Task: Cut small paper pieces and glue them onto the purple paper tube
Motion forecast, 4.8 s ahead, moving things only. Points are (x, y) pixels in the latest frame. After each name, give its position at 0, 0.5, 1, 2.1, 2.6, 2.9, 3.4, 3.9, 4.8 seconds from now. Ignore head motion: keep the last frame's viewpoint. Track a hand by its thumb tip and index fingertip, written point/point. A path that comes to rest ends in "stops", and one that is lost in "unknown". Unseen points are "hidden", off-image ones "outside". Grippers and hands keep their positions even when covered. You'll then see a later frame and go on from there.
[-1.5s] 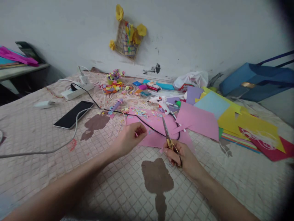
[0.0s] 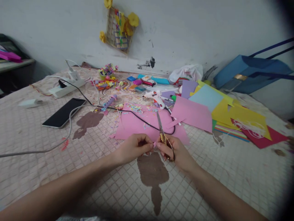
gold-handled scissors: (163, 138) (163, 137) (161, 137) (156, 145) (157, 145) (157, 145) (158, 146) (160, 142) (157, 146)
small pink paper piece: (155, 144) (153, 140) (151, 138) (146, 129) (146, 129) (146, 129) (146, 128) (149, 133) (146, 128)
left hand: (156, 146)/(152, 149) (154, 140)/(151, 143) (153, 137)/(150, 141) (147, 128)/(145, 132) (147, 129)/(145, 133) (147, 129)/(145, 133) (146, 129)/(145, 132) (149, 133)/(147, 136) (146, 128)/(145, 131)
right hand: (155, 144)/(158, 146) (156, 140)/(158, 146) (158, 139)/(160, 149) (152, 149)/(159, 158) (152, 149)/(159, 158) (152, 149)/(159, 158) (153, 148)/(159, 158) (159, 143)/(155, 152) (152, 147)/(157, 158)

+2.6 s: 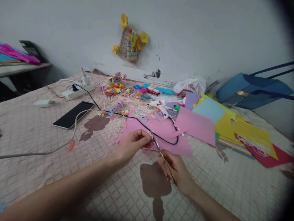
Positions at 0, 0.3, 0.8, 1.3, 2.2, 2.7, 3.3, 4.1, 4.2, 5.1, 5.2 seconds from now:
right hand: (156, 157)/(163, 167) (156, 157)/(163, 167) (157, 157)/(163, 168) (164, 152)/(159, 161) (156, 156)/(160, 167) stops

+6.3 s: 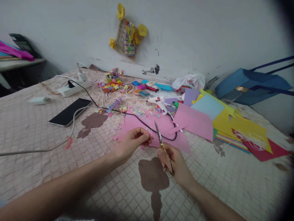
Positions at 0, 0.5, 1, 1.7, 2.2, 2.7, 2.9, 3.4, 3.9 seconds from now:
small pink paper piece: (151, 136) (155, 145) (155, 144) (155, 147) (150, 132) stops
left hand: (151, 135)/(150, 138) (157, 144)/(153, 147) (156, 145)/(154, 144) (157, 148)/(153, 151) (151, 134)/(149, 137) stops
right hand: (155, 150)/(161, 158) (157, 150)/(158, 149) (158, 148)/(158, 148) (156, 147)/(157, 151) (159, 147)/(161, 158) (155, 151)/(157, 161) (155, 152)/(159, 163) stops

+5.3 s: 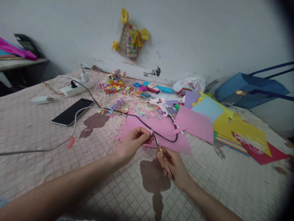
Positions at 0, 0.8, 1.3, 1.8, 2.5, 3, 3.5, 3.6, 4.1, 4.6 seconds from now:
gold-handled scissors: (160, 150) (161, 151) (162, 149) (160, 150) (160, 150) (160, 150) (160, 149) (159, 149) (168, 142) (166, 144)
small pink paper piece: (151, 132) (151, 132) (152, 131) (151, 131) (151, 131) (151, 130) (150, 130) (150, 131) (157, 146) (157, 148)
left hand: (152, 133)/(150, 136) (152, 133)/(150, 136) (153, 132)/(151, 135) (151, 132)/(150, 135) (152, 132)/(150, 136) (151, 132)/(150, 136) (151, 132)/(150, 135) (151, 132)/(150, 136) (160, 147)/(155, 150) (158, 145)/(156, 149)
right hand: (157, 151)/(162, 163) (157, 152)/(163, 164) (161, 150)/(164, 162) (156, 152)/(160, 163) (156, 152)/(160, 162) (155, 152)/(160, 162) (155, 152)/(160, 162) (155, 153)/(159, 163) (160, 147)/(160, 150) (160, 150)/(161, 153)

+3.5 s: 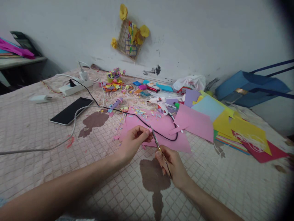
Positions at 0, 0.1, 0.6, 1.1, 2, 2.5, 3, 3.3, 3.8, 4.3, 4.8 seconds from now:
gold-handled scissors: (159, 149) (159, 149) (168, 141) (166, 143) (164, 150) stops
small pink paper piece: (150, 130) (150, 130) (157, 145) (157, 147) (151, 131) stops
left hand: (151, 131)/(150, 135) (151, 131)/(150, 135) (160, 146)/(155, 149) (158, 144)/(156, 148) (152, 131)/(150, 133) stops
right hand: (155, 151)/(160, 161) (155, 152)/(159, 162) (160, 146)/(160, 149) (160, 149)/(161, 152) (158, 150)/(164, 161) (157, 151)/(163, 161) (158, 151)/(164, 161) (158, 152)/(164, 162) (158, 151)/(164, 161) (157, 153)/(166, 162) (158, 152)/(162, 162)

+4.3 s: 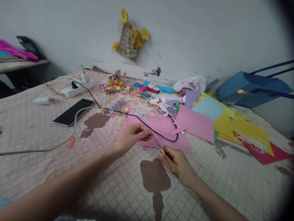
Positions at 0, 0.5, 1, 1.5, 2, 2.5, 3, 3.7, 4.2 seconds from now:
small pink paper piece: (150, 131) (150, 130) (151, 130) (151, 131) (151, 131) (150, 131) (149, 132) (148, 134) (148, 136)
left hand: (151, 131)/(149, 134) (151, 132)/(149, 134) (152, 132)/(149, 134) (151, 132)/(149, 134) (151, 132)/(149, 134) (151, 131)/(149, 134) (151, 133)/(148, 133) (149, 136)/(146, 136) (149, 138)/(146, 137)
right hand: (158, 154)/(166, 163) (158, 153)/(163, 163) (158, 152)/(164, 163) (158, 153)/(164, 163) (158, 153)/(164, 164) (158, 153)/(165, 164) (159, 154)/(166, 164) (161, 157)/(165, 167) (163, 157)/(167, 168)

